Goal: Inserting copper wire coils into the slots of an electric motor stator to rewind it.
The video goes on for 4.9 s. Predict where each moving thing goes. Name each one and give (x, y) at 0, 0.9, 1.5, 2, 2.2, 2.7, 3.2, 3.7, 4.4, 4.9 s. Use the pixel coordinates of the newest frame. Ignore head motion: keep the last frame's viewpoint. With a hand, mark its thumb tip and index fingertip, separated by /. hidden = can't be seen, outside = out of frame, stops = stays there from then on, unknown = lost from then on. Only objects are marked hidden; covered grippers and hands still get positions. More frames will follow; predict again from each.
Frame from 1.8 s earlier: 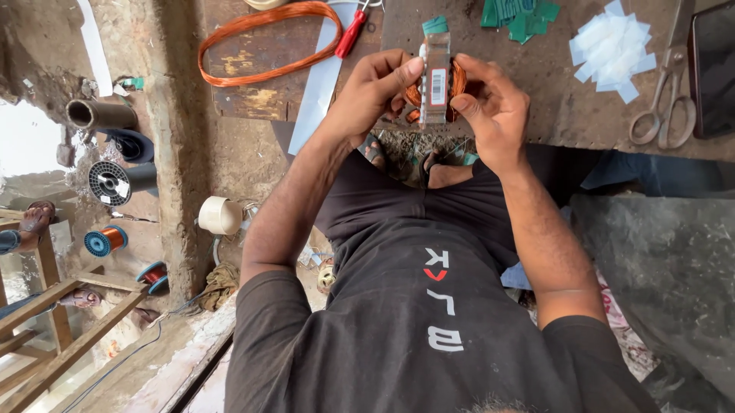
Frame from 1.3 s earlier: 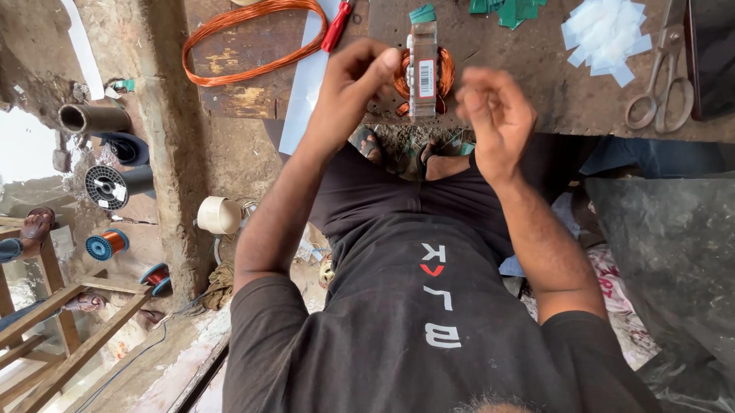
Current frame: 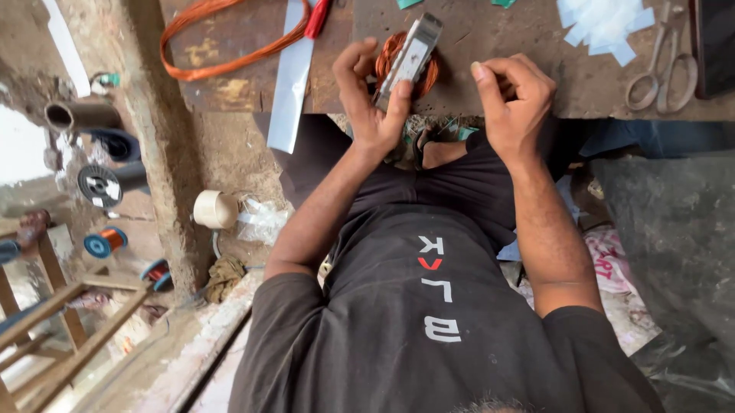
copper wire coil loop: (235, 34) (235, 44) (203, 109) (446, 164) (454, 161) (487, 167) (455, 163) (483, 98) (465, 87) (476, 77)
left hand: (398, 87)/(365, 50) (169, 67)/(176, 93) (150, 145)/(161, 136) (406, 137)/(410, 131) (427, 173)/(418, 167) (346, 136)/(355, 142) (394, 101)/(393, 125) (395, 56)/(399, 93) (402, 49)/(426, 81) (438, 90)/(438, 98)
right hand: (476, 69)/(480, 73) (468, 70)/(474, 75) (479, 75)/(481, 79) (459, 157)/(452, 143) (464, 150)/(460, 136) (602, 196)/(596, 180) (615, 142)/(580, 164) (580, 107)/(569, 117) (429, 122)/(439, 108) (453, 122)/(460, 105)

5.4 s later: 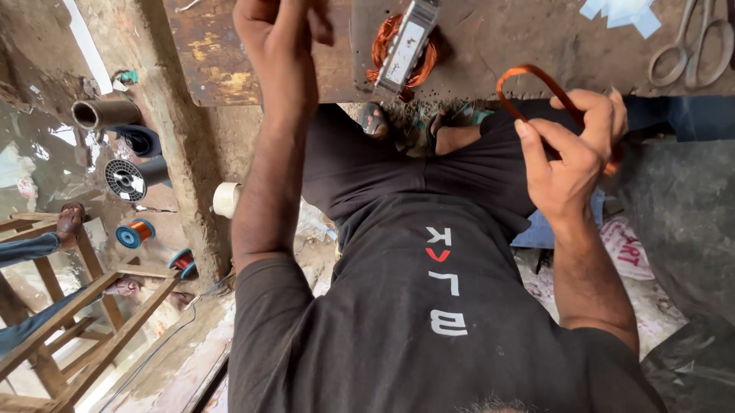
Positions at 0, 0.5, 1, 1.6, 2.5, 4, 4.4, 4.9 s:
motor stator with copper windings: (405, 48) (405, 54) (403, 59) (398, 59) (401, 63) (408, 49) stops
copper wire coil loop: (551, 109) (499, 82) (490, 91) (486, 86) (481, 79) (468, 76) stops
green insulation paper piece: hidden hidden hidden hidden hidden (507, 32) (465, 110) (472, 127)
left hand: outside/(318, 4) (386, 52)/(390, 50) (382, 52)/(389, 47) (375, 44)/(376, 43) (363, 46)/(356, 45) (340, 79)/(320, 45) (455, 99)/(453, 86) (456, 136)/(460, 118)
right hand: (515, 132)/(526, 130) (431, 91)/(436, 81) (425, 87)/(426, 76) (423, 85)/(424, 74) (442, 65)/(442, 57) (530, 24)/(542, 2) (464, 110)/(479, 91) (464, 127)/(482, 111)

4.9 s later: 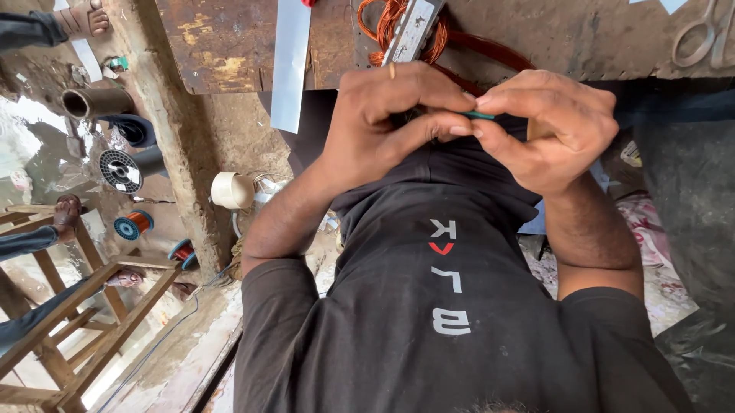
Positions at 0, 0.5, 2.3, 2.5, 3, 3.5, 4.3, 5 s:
motor stator with copper windings: (411, 31) (406, 37) (416, 22) (416, 23) (427, 18) (427, 18) (427, 18) (415, 26)
copper wire coil loop: (473, 52) (473, 52) (473, 52) (473, 52) (473, 52) (473, 52) (473, 52) (486, 59)
green insulation paper piece: (480, 115) (450, 43) hidden hidden hidden hidden hidden hidden
green insulation paper piece: hidden hidden hidden hidden outside (476, 66) (442, 65) hidden
left hand: (462, 126)/(467, 105) (355, 2)/(358, 23) (381, 4)/outside (379, 4)/outside outside (458, 68)/(467, 36) (333, 25)/(344, 10) (368, 48)/(373, 37)
right hand: (470, 115)/(491, 97) (448, 44)/(456, 36) outside outside outside (466, 81)/(486, 43) (434, 73)/(443, 56) (422, 69)/(432, 58)

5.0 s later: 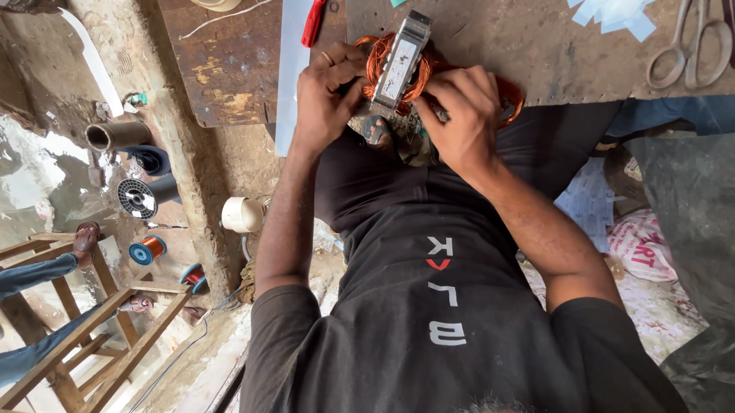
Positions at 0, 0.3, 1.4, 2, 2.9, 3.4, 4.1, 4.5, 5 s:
motor stator with copper windings: (400, 65) (399, 65) (395, 62) (397, 63) (394, 39) stops
copper wire coil loop: (471, 89) (468, 90) (458, 89) (472, 103) (501, 118) (514, 82) (488, 93) (452, 70) (465, 55)
left hand: (365, 82)/(368, 72) (366, 80)/(369, 71) (351, 39)/(349, 24) (383, 55)/(376, 47) (555, 86)/(551, 73) (605, 52)/(568, 50) (587, 54)/(570, 47) unknown
right hand: (414, 99)/(423, 88) (416, 102)/(422, 90) (512, 108)/(515, 114) (538, 135)/(551, 117) (559, 134)/(564, 128) (529, 108)/(529, 99) (500, 121)/(485, 114) (480, 40)/(475, 31) (478, 44)/(471, 22)

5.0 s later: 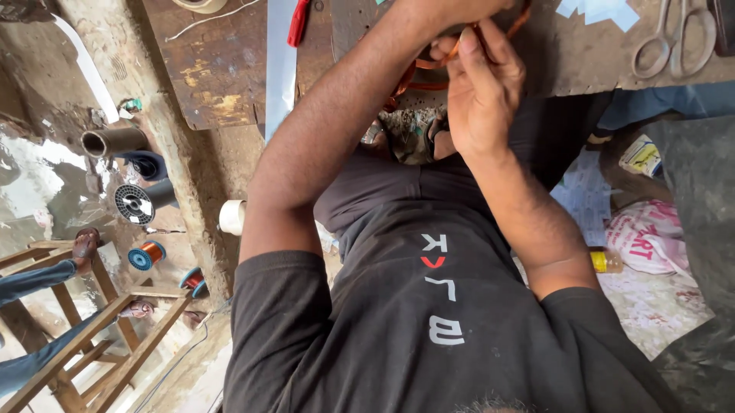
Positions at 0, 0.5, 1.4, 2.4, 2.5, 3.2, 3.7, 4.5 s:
motor stator with copper windings: (402, 80) (402, 80) (389, 75) (391, 80) (389, 78) (394, 76) (394, 76) (387, 76)
copper wire coil loop: (459, 52) (451, 64) (430, 69) (427, 71) (425, 68) stops
right hand: (472, 40)/(464, 18) (414, 95)/(416, 85) (404, 102)/(406, 99) (399, 105)/(403, 94) (399, 102)/(404, 93) (402, 108)/(406, 97) (410, 101)/(406, 93) (401, 122)/(400, 105)

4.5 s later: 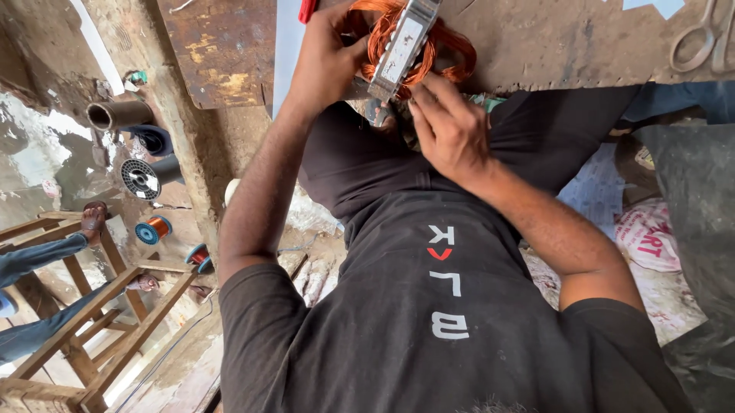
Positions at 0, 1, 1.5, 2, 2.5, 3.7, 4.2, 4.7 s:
copper wire coil loop: (436, 44) (442, 36) (454, 60) (444, 59) (444, 65) (432, 62) stops
left hand: (381, 28)/(385, 19) (368, 26)/(368, 6) (379, 25)/(395, 15) (374, 33)/(371, 45) (382, 42)/(390, 43) (384, 35)/(399, 27) (382, 35)/(385, 26) (373, 32)/(384, 23)
right hand: (412, 103)/(411, 84) (468, 53)/(488, 7) (491, 76)/(505, 67) (457, 45)/(455, 33) (454, 37)/(454, 31) (446, 50)/(446, 47) (445, 37)/(442, 34) (444, 37)/(446, 40)

